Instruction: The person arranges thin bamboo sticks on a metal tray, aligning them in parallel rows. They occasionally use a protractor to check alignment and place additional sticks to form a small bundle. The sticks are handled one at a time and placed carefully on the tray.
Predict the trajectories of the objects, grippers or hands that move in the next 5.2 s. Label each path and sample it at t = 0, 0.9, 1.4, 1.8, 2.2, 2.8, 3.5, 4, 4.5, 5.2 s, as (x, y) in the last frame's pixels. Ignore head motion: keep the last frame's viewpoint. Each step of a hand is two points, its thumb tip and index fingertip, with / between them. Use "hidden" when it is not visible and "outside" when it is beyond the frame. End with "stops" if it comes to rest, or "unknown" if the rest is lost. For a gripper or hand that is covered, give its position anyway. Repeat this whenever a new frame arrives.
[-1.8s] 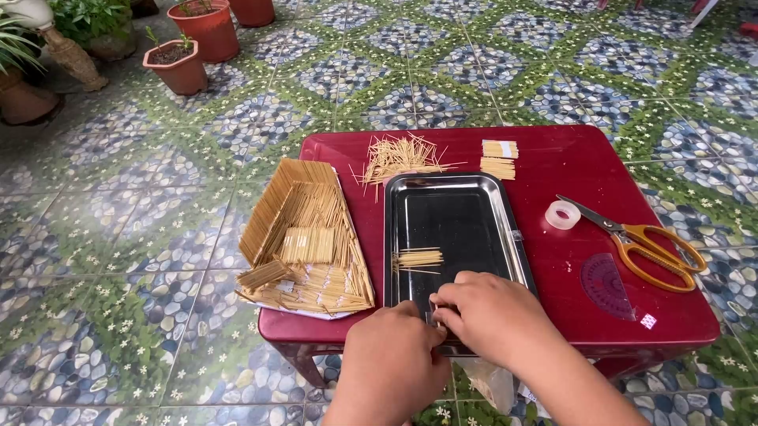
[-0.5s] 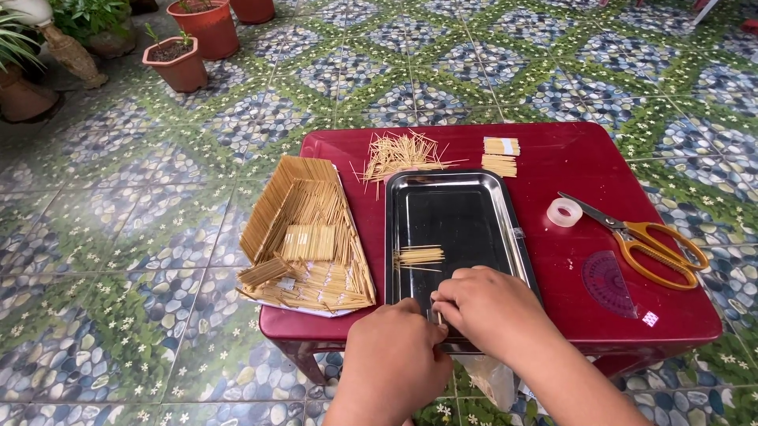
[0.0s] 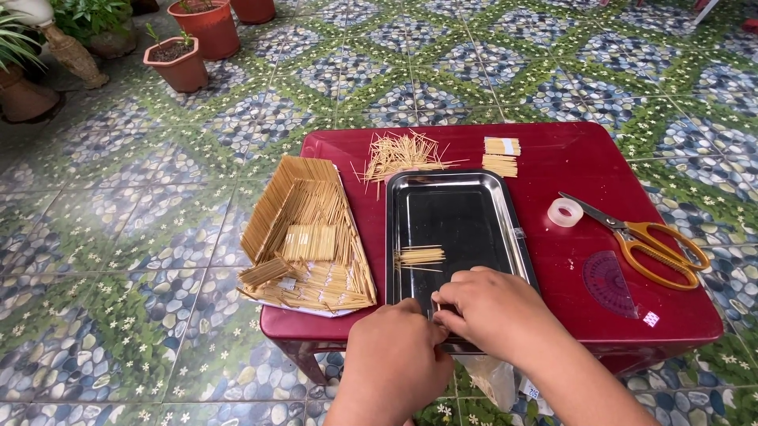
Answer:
left hand: (438, 354)/(434, 345) (438, 356)/(435, 349) (439, 357)/(437, 348) (439, 357)/(438, 352) (440, 356)/(437, 347) (442, 359)/(442, 352) (425, 331)/(416, 334) (416, 319)/(412, 307) (415, 298)/(421, 295) (463, 295)/(464, 310)
right hand: (439, 316)/(446, 308) (439, 315)/(448, 312) (443, 317)/(443, 308) (439, 306)/(451, 311) (440, 318)/(443, 311) (458, 304)/(452, 313) (497, 276)/(483, 270) (499, 280)/(497, 280) (457, 269)/(455, 273) (479, 312)/(483, 316)

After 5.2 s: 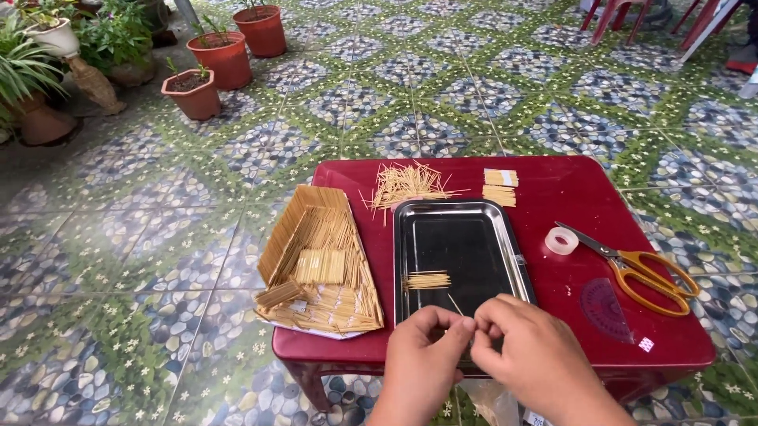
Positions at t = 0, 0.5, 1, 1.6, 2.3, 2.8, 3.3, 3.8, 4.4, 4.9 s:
purple plastic protractor: (605, 310) (605, 310) (605, 310) (605, 310) (605, 310) (605, 310) (605, 310) (605, 310) (606, 301) (612, 295)
left hand: (469, 320)/(470, 334) (469, 329)/(467, 339) (458, 322)/(458, 332) (454, 320)/(457, 329) (438, 304)/(446, 305) (428, 298)/(436, 299) (427, 297)/(435, 298) (477, 329)/(482, 332) (413, 320)/(426, 309) (430, 344)/(432, 323)
right hand: (484, 336)/(488, 340) (501, 333)/(468, 287) (494, 341)/(481, 323) (483, 348)/(479, 351) (521, 303)/(515, 295) (488, 288)/(490, 279) (486, 283)/(485, 266) (487, 341)/(486, 332) (589, 315)/(627, 299) (591, 303)/(621, 306)

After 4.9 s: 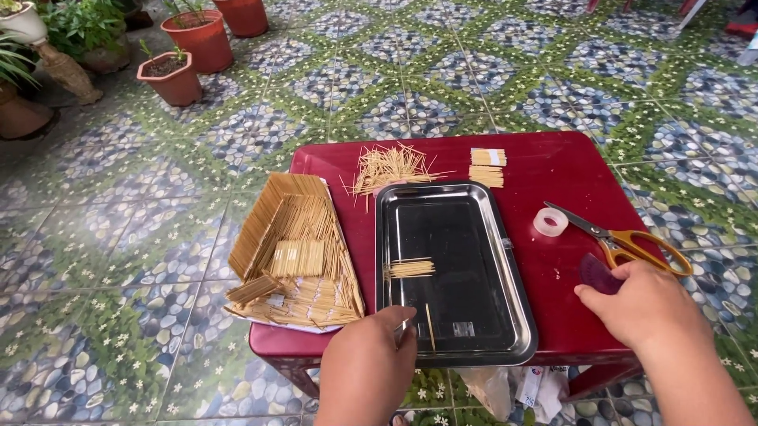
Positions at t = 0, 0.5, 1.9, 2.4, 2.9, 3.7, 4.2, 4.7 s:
purple plastic protractor: (598, 276) (597, 277) (594, 276) (595, 274) (596, 274) (467, 263) (443, 286) (442, 287)
left hand: (409, 334)/(412, 311) (419, 335)/(427, 321) (435, 341)/(430, 317) (436, 340)/(430, 313) (438, 339)/(429, 311) (435, 338)/(429, 319) stops
right hand: (576, 285)/(608, 286) (572, 282)/(614, 286) (580, 286)/(613, 280) (579, 289)/(613, 284) (579, 289)/(613, 284) (488, 273)/(479, 248) (459, 280)/(446, 259) (460, 284)/(450, 260)

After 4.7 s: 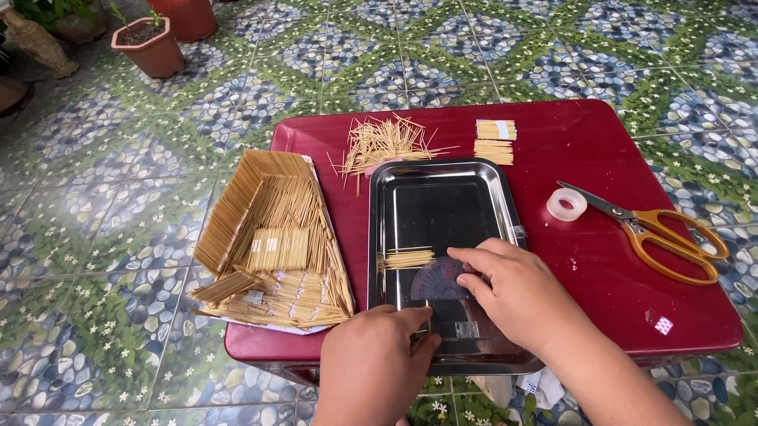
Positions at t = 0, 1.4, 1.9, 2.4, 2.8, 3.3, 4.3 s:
purple plastic protractor: (443, 280) (443, 281) (442, 281) (511, 238) (599, 281) (604, 293) (604, 293)
left hand: (434, 339)/(430, 313) (434, 338)/(429, 312) (434, 338)/(430, 315) (434, 338)/(430, 318) (431, 327)/(425, 304) (424, 301)/(436, 316) (460, 326)/(468, 333)
right hand: (463, 276)/(451, 248) (464, 276)/(451, 249) (463, 277)/(450, 249) (545, 259)/(526, 222) (618, 275)/(623, 277) (480, 306)/(468, 282) (459, 317)/(458, 324)

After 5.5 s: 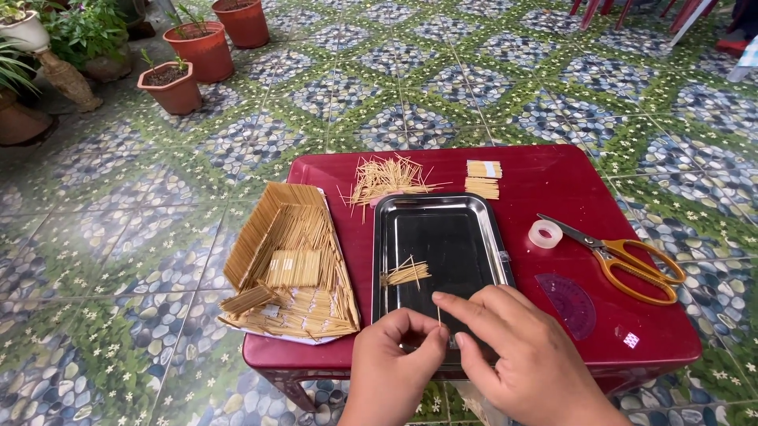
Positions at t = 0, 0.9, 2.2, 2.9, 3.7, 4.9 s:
left hand: (442, 332)/(443, 340) (451, 346)/(449, 345) (440, 336)/(439, 341) (408, 340)/(413, 329) (431, 345)/(424, 351) (415, 331)/(416, 337)
right hand: (460, 333)/(438, 295) (468, 311)/(466, 322) (455, 321)/(455, 328) (436, 328)/(440, 337) (435, 320)/(438, 321) (439, 320)/(441, 319)

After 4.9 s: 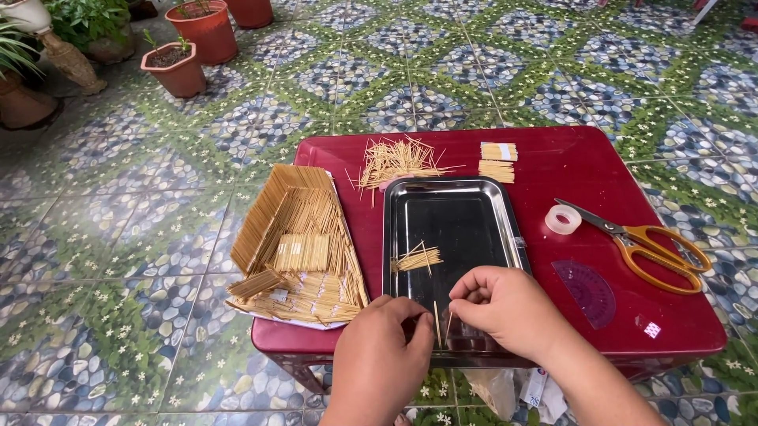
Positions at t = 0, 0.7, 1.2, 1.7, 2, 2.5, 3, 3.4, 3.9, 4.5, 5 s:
left hand: (427, 317)/(427, 323) (430, 335)/(432, 336) (426, 343)/(429, 343) (424, 336)/(433, 331) (426, 337)/(431, 333) (426, 337)/(430, 332) (427, 347)/(432, 349) (429, 351)/(442, 348) stops
right hand: (451, 307)/(453, 305) (443, 316)/(445, 310) (447, 308)/(448, 315) (453, 305)/(456, 305) (451, 311)/(442, 301) (447, 318)/(443, 303) (443, 319)/(437, 304) stops

